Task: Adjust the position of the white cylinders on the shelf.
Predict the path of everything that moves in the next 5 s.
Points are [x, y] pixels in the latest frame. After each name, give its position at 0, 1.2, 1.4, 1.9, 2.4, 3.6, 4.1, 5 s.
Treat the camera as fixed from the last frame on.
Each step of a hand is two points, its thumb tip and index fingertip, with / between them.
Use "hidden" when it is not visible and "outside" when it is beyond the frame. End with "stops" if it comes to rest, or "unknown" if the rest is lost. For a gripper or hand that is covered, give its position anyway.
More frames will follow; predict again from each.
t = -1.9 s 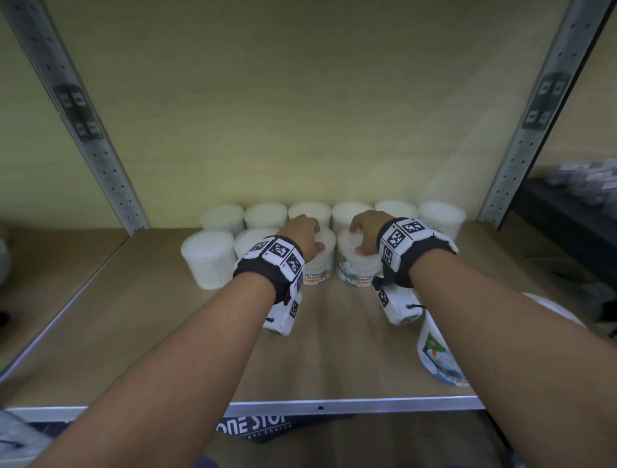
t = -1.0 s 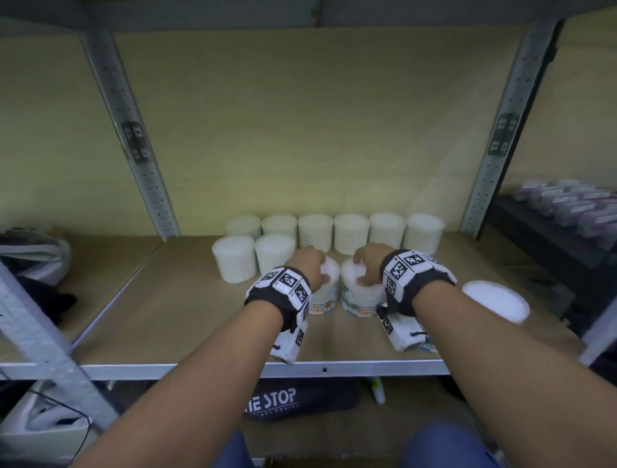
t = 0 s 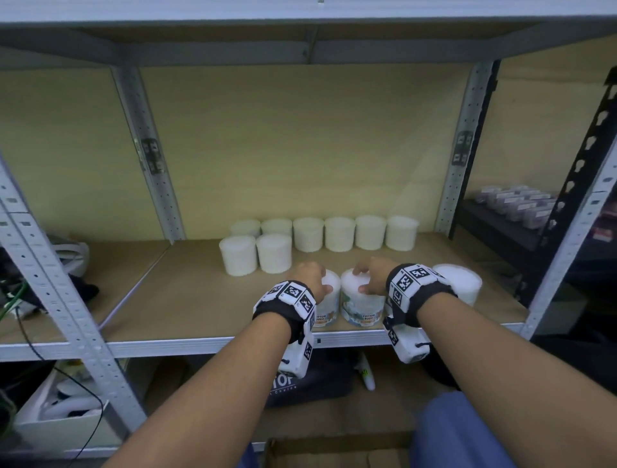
white cylindrical tub with label: [362, 299] [334, 294] stops
left hand: [329, 285]/[319, 271] [238, 247]/[232, 237] [240, 240]/[232, 232] [244, 241]/[234, 238] stops
right hand: [359, 287]/[357, 270] [270, 242]/[279, 234] [267, 241]/[280, 234] [274, 260]/[284, 251] [269, 238]/[276, 230] [272, 255]/[278, 243] [268, 239]/[277, 226] [264, 242]/[274, 228]

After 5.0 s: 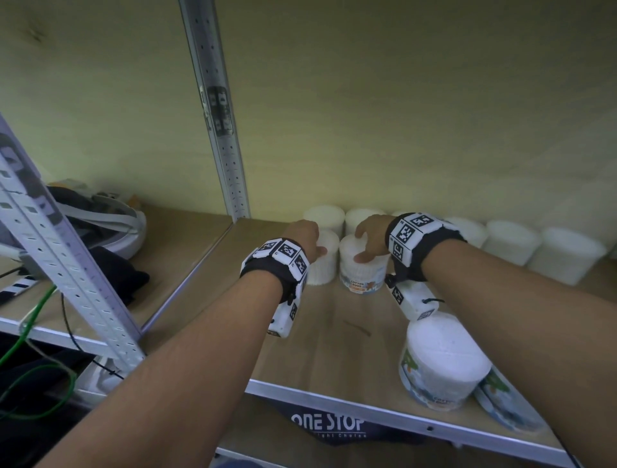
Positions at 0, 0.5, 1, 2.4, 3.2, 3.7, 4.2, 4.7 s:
white cylindrical tub with label: [323, 258] [319, 260] [321, 261] [324, 260] [324, 259] [322, 258] [320, 261] [306, 286]
white cylindrical tub with label: [362, 264] [360, 265] [360, 265] [360, 265] [360, 266] [359, 265] [359, 266] [352, 292]
left hand: [326, 244]/[313, 232] [310, 250]/[316, 236] [328, 245]/[306, 234] [325, 239]/[315, 224] [326, 238]/[320, 222] [322, 244]/[321, 227] [317, 247]/[323, 230] [305, 268]/[313, 249]
right hand: [351, 247]/[365, 225] [357, 265]/[361, 245] [360, 261]/[366, 247] [357, 257]/[358, 236] [363, 259]/[364, 237] [358, 259]/[360, 237] [357, 259]/[356, 236] [352, 284]/[355, 259]

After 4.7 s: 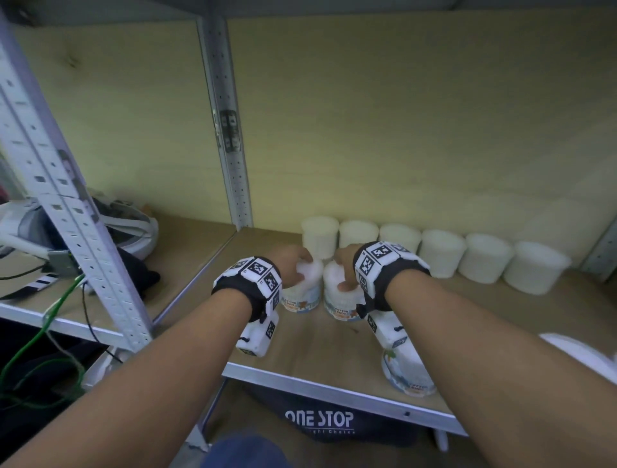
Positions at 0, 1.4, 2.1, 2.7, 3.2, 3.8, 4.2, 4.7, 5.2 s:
white cylindrical tub with label: [302, 287] [308, 333] hidden hidden hidden hidden hidden hidden hidden
white cylindrical tub with label: [342, 292] [355, 344] hidden hidden hidden hidden hidden hidden hidden
left hand: [301, 270]/[308, 254] [348, 288]/[353, 264] [526, 241]/[515, 227] [508, 248]/[488, 241] [508, 249]/[495, 235] stops
right hand: [342, 286]/[346, 264] [390, 303]/[387, 282] [567, 253]/[572, 248] [531, 254]/[548, 252] [546, 260]/[540, 244] [532, 255]/[544, 244] [543, 248]/[536, 237] [552, 262]/[537, 246] [532, 256]/[545, 247]

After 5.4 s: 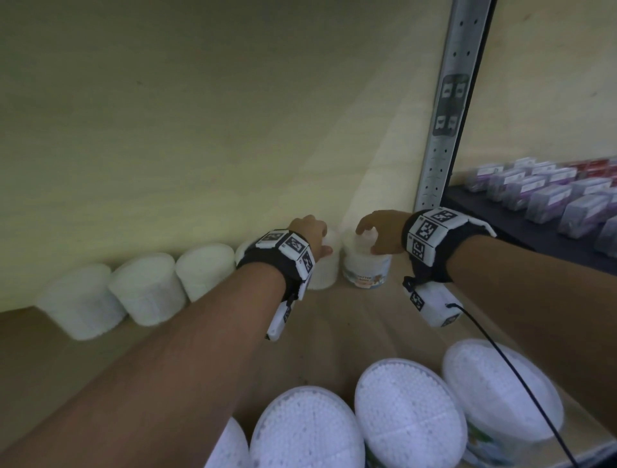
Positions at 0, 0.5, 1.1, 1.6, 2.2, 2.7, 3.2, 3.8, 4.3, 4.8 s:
white cylindrical tub with label: [325, 262] [325, 262] [323, 262] [323, 264] [323, 266] [326, 266] [322, 266] [321, 263] [321, 269] [345, 318]
white cylindrical tub with label: [366, 261] [366, 260] [366, 262] [366, 262] [366, 263] [366, 263] [367, 263] [367, 262] [383, 286] [402, 313]
left hand: [331, 246]/[320, 231] [330, 247]/[320, 231] [329, 248]/[322, 231] [326, 230]/[310, 215] [311, 244]/[323, 232] [337, 247]/[312, 237] [321, 241]/[327, 223] [325, 248]/[321, 229] [328, 256]/[331, 234] [355, 309]/[359, 274]

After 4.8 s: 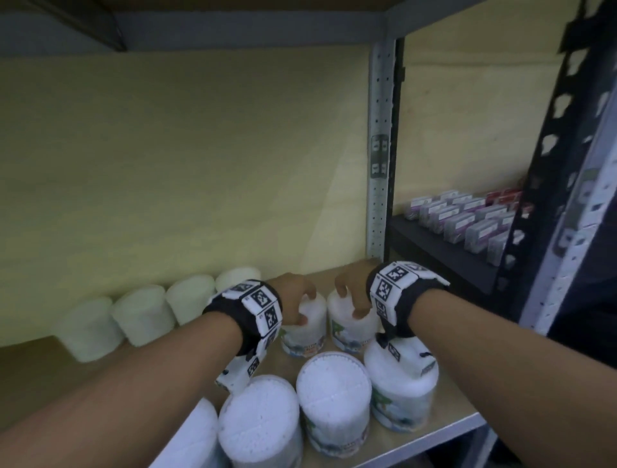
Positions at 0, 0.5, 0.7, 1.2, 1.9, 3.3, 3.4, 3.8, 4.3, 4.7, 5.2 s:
white cylindrical tub with label: [304, 328] [316, 338] [317, 338] [311, 346] stops
white cylindrical tub with label: [238, 280] [238, 280] [238, 280] [238, 280] [204, 296] stops
left hand: [306, 318]/[312, 291] [317, 341]/[323, 309] [318, 343]/[323, 311] [258, 303]/[259, 279] [193, 280]/[185, 266] [198, 291]/[192, 278] stops
right hand: [365, 326]/[356, 305] [367, 326]/[357, 301] [367, 328]/[356, 305] [315, 291]/[309, 280] [221, 279]/[238, 266] [228, 288]/[232, 268] [237, 285]/[229, 271] [222, 286]/[243, 272] [242, 278]/[229, 268] [224, 287]/[239, 270] [237, 280]/[229, 265]

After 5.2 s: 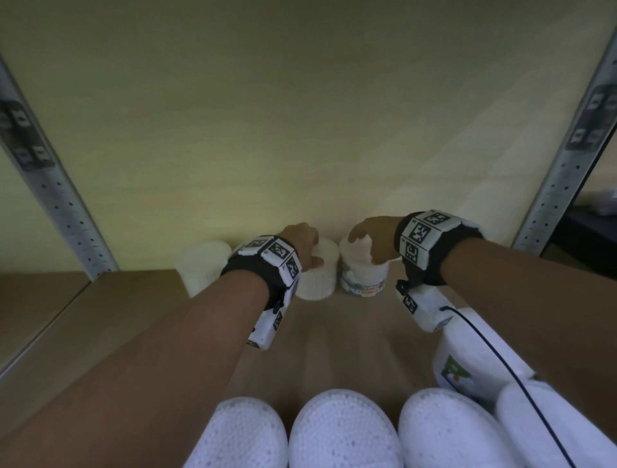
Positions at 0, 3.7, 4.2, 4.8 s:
white cylindrical tub with label: [317, 271] [330, 312] [345, 356] [341, 370]
white cylindrical tub with label: [363, 267] [383, 314] [393, 349] [400, 355]
left hand: [324, 257]/[314, 237] [337, 292]/[329, 272] [341, 348]/[333, 313] [347, 357]/[335, 314]
right hand: [369, 252]/[354, 232] [405, 294]/[397, 264] [393, 354]/[388, 317] [387, 369]/[388, 316]

